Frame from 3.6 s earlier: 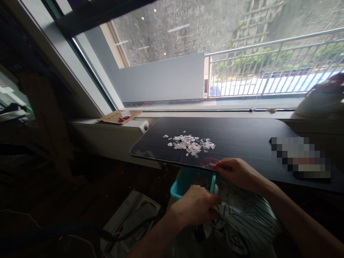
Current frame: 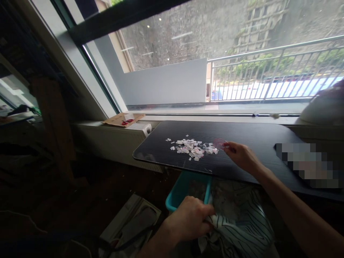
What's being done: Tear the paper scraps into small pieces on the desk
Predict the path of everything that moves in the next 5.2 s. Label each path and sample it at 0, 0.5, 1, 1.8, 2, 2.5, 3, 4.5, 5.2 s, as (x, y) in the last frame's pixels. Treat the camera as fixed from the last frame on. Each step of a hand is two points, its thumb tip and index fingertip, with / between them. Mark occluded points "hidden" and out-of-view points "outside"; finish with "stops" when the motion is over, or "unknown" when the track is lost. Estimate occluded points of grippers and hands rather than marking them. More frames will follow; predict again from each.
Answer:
translucent pink plastic comb: (220, 144) (227, 146) (225, 150) (222, 150) (217, 150) (226, 151) (218, 155) (215, 158) (216, 154)
teal plastic bin: (190, 192) (201, 202) (193, 196) (183, 188) (184, 188) (189, 190) (200, 192) stops
white plastic bag with dark stripes: (239, 219) (253, 223) (240, 210) (227, 208) (229, 206) (237, 210) (254, 219) stops
left hand: (212, 229)/(208, 222) (227, 257)/(220, 245) (215, 235)/(211, 233) (201, 216)/(197, 213) (204, 212)/(200, 212) (212, 219)/(207, 216) (226, 234)/(220, 226) (223, 231)/(219, 223) (223, 228)/(219, 221)
right hand: (226, 151)/(223, 148) (231, 150)/(228, 149) (230, 152)/(228, 153) (224, 154)/(223, 152) (221, 154)/(219, 154) (229, 155)/(227, 155) (225, 158)/(222, 162) (220, 158)/(221, 164) (221, 157)/(220, 162)

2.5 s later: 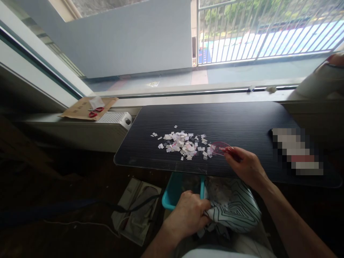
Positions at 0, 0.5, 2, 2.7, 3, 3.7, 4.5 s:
translucent pink plastic comb: (221, 148) (213, 156) (209, 159) (210, 155) (213, 156) (214, 163) (216, 164)
teal plastic bin: (184, 191) (195, 193) (194, 192) (194, 191) stops
white plastic bag with dark stripes: (231, 206) (247, 215) (248, 213) (247, 215) (247, 216) (247, 214) (244, 211)
left hand: (208, 218)/(204, 215) (223, 232)/(217, 224) (220, 229)/(215, 221) (219, 227)/(216, 220) (220, 228)/(215, 221) (220, 227)/(216, 219) (217, 223)/(213, 217)
right hand: (225, 154)/(221, 152) (221, 161)/(217, 163) (215, 161)/(216, 165) (217, 161)/(215, 164) (219, 161)/(218, 164) (220, 167)/(220, 170) (223, 167)/(223, 172)

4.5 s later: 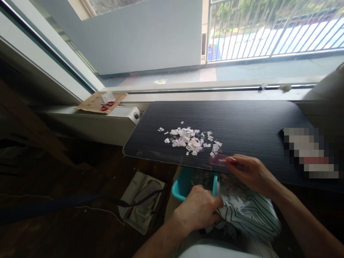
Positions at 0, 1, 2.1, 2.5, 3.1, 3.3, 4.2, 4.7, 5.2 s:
translucent pink plastic comb: (221, 160) (220, 161) (222, 147) (228, 143) (229, 147) (218, 151) (219, 147) (229, 145) (222, 145)
teal plastic bin: (195, 184) (171, 185) (198, 188) (202, 185) stops
white plastic bag with dark stripes: (247, 208) (215, 196) (253, 216) (258, 213) stops
left hand: (219, 217)/(215, 211) (191, 204)/(189, 207) (221, 224)/(217, 218) (225, 221)/(220, 214) (225, 219)/(221, 213) (224, 220)/(221, 214) (223, 218)/(220, 213) (225, 218)/(220, 212) (226, 220)/(221, 213)
right hand: (228, 163)/(228, 168) (230, 166)/(229, 170) (229, 150)/(228, 151) (232, 149)/(229, 149) (234, 153)/(233, 156) (227, 153)/(227, 157) (227, 151)/(227, 156) (234, 150)/(233, 152) (231, 151)/(231, 155)

